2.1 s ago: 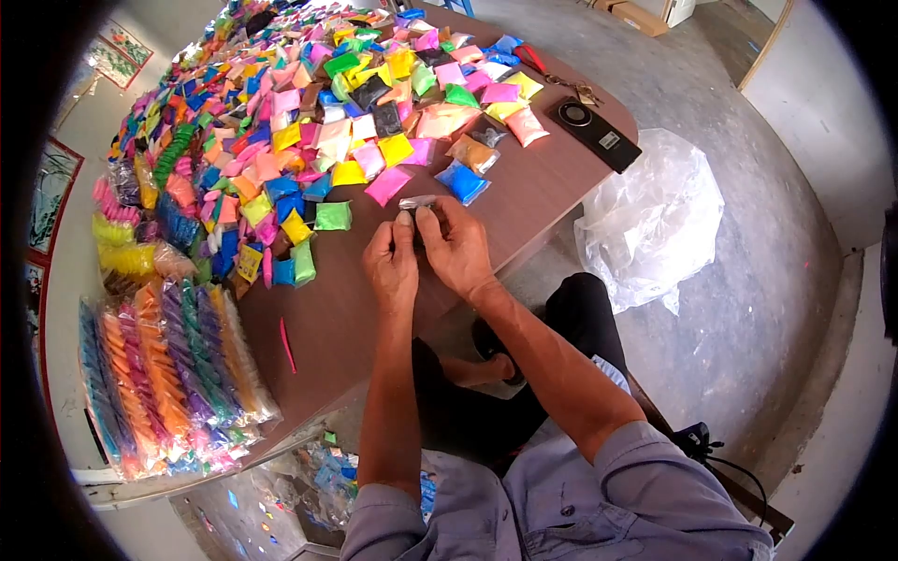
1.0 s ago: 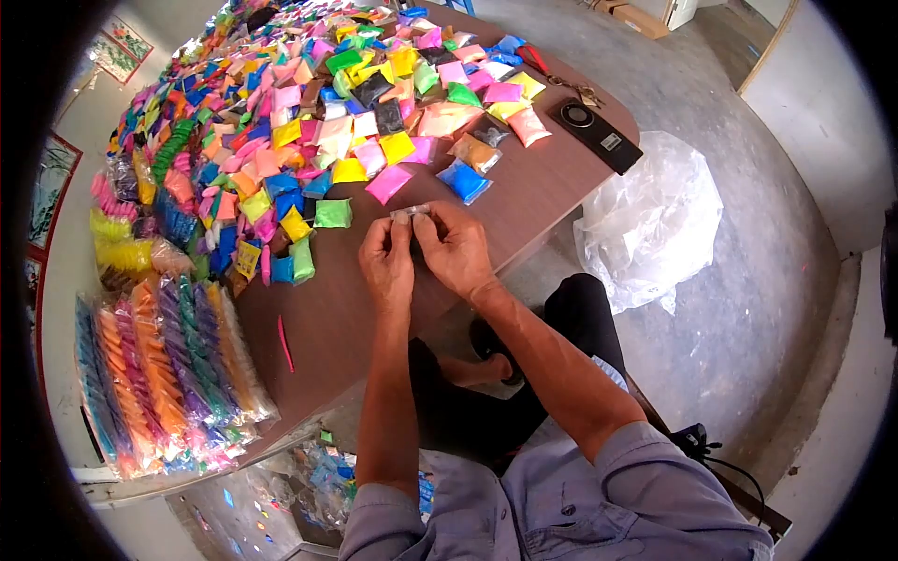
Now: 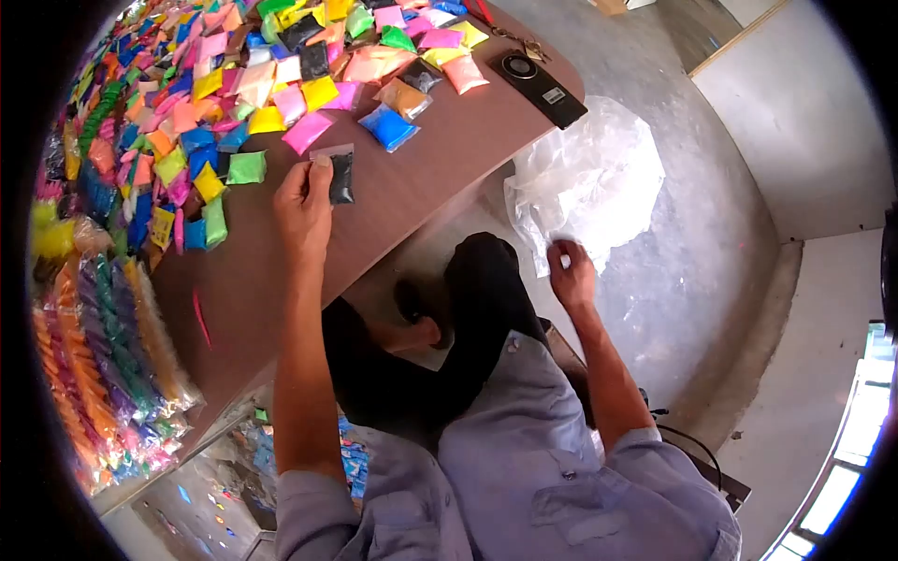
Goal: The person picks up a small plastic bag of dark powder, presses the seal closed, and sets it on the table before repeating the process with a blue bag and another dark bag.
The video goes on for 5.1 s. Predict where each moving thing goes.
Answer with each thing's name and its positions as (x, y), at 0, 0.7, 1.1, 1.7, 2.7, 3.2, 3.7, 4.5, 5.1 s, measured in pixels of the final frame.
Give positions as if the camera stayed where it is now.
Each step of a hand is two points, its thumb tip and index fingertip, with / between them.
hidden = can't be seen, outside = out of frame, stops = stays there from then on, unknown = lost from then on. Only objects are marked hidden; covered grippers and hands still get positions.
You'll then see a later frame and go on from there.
small zip bag of black powder: (337, 175) (337, 192) (343, 173) (354, 173) (409, 186) (414, 189) (416, 184) (416, 173) (416, 182)
left hand: (322, 158)/(327, 177) (325, 176)/(326, 196) (333, 160)/(334, 174) (336, 163)/(343, 175) (390, 180)/(389, 181) (393, 180)/(395, 185) (368, 180)/(367, 183) (147, 220)/(133, 223) (78, 291)/(72, 303)
right hand: (554, 246)/(556, 241) (548, 325)/(545, 327) (564, 282)/(562, 287) (590, 205)/(588, 211) (411, 169)/(406, 171) (414, 171)/(407, 172) (417, 164)/(418, 168) (414, 158)/(417, 165) (410, 161)/(416, 171)

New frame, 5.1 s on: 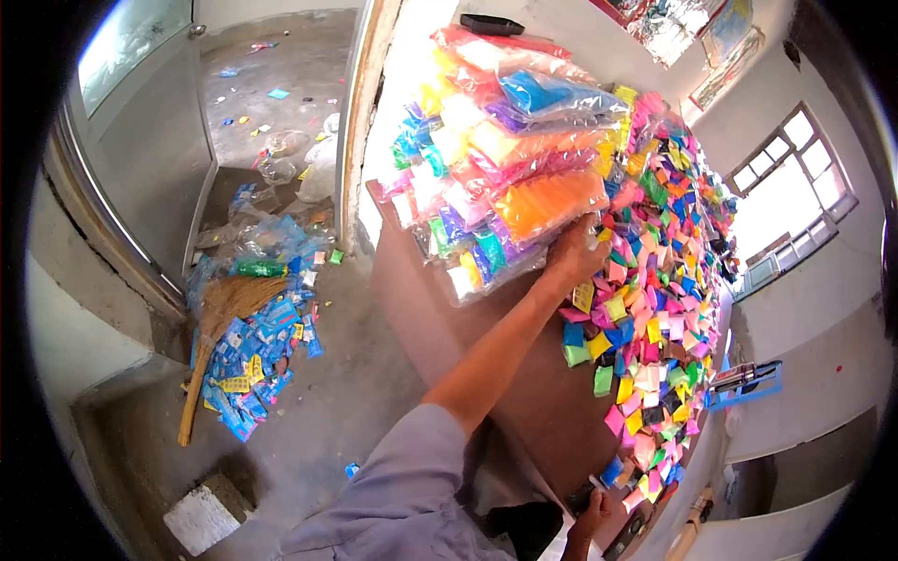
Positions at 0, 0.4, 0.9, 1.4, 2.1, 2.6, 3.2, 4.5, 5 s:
small zip bag of black powder: (585, 494) (586, 494) (589, 492) (593, 489) (597, 492) (600, 495) (619, 498) (612, 494) (609, 498)
left hand: (610, 246)/(594, 214) (606, 257)/(598, 226) (618, 391)/(614, 381) (597, 492)/(595, 487) (598, 485)/(592, 483) (603, 480)/(596, 482) (626, 490)/(614, 495) (615, 490)/(610, 486) (616, 496)/(613, 493)
right hand: (598, 490)/(592, 493) (598, 489)/(590, 492) (598, 490)/(595, 486) (601, 491)/(602, 486) (603, 503)/(606, 497) (609, 505)/(609, 498) (623, 504)/(619, 498) (617, 496)/(614, 492) (616, 500)/(612, 498)

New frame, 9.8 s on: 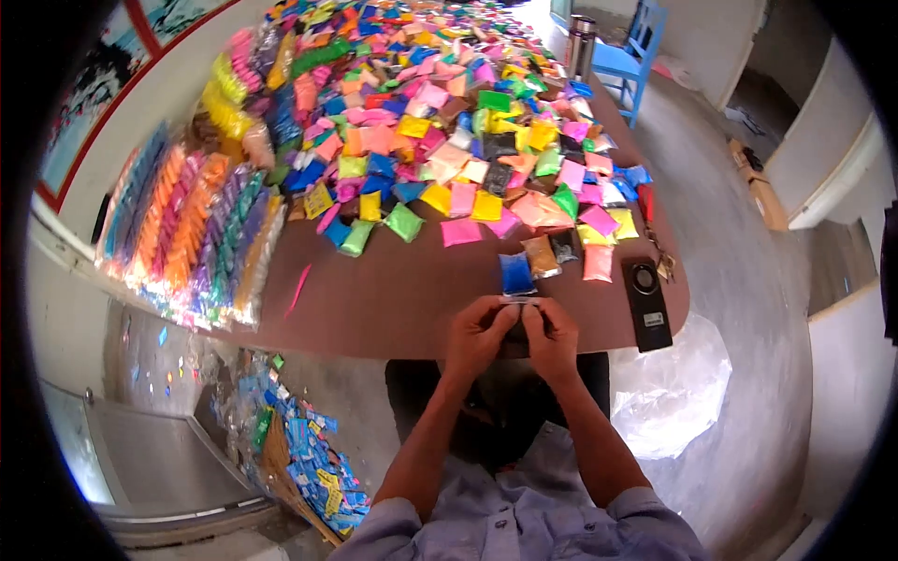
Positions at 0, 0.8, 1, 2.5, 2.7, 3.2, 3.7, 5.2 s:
right hand: (524, 312)/(524, 308) (542, 300)/(532, 298) (540, 300)/(531, 306) (543, 297)/(541, 294) (558, 301)/(556, 296) (532, 300)/(526, 305) (526, 308)/(522, 308) (534, 305)/(532, 300)

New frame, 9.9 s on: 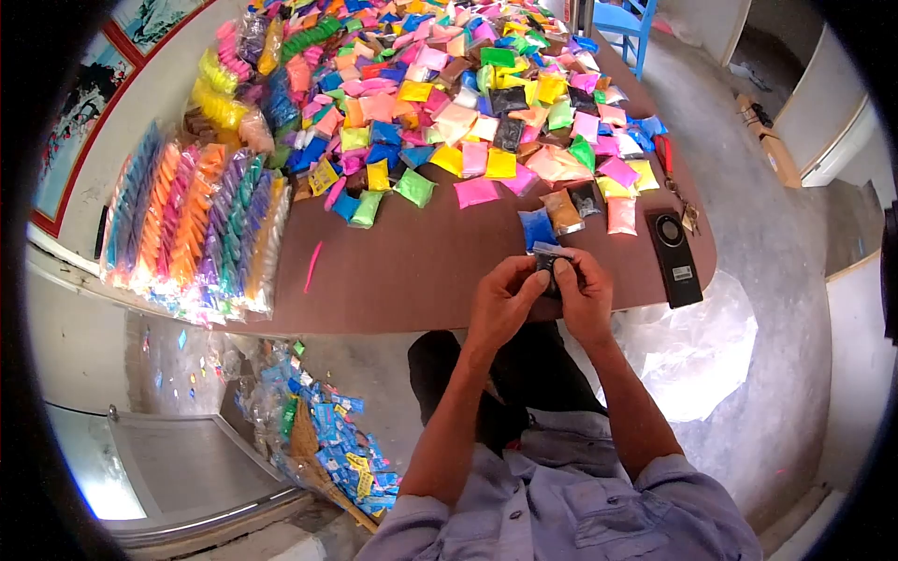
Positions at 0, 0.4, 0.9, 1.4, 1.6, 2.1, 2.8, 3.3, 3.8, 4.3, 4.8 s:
small zip bag of black powder: (549, 266) (543, 277) (541, 277) (539, 280) (529, 290) (547, 285) (545, 281) (537, 279) (535, 281) (533, 273) (541, 270)
left hand: (542, 276)/(541, 264) (536, 267)/(537, 259) (531, 270)/(533, 263) (533, 281)/(519, 252) (492, 297)/(472, 261) (409, 333)/(405, 320) (481, 298)/(477, 291) (529, 277)/(530, 272) (528, 274)/(528, 272) (540, 282)/(537, 275) (539, 290)/(535, 277)

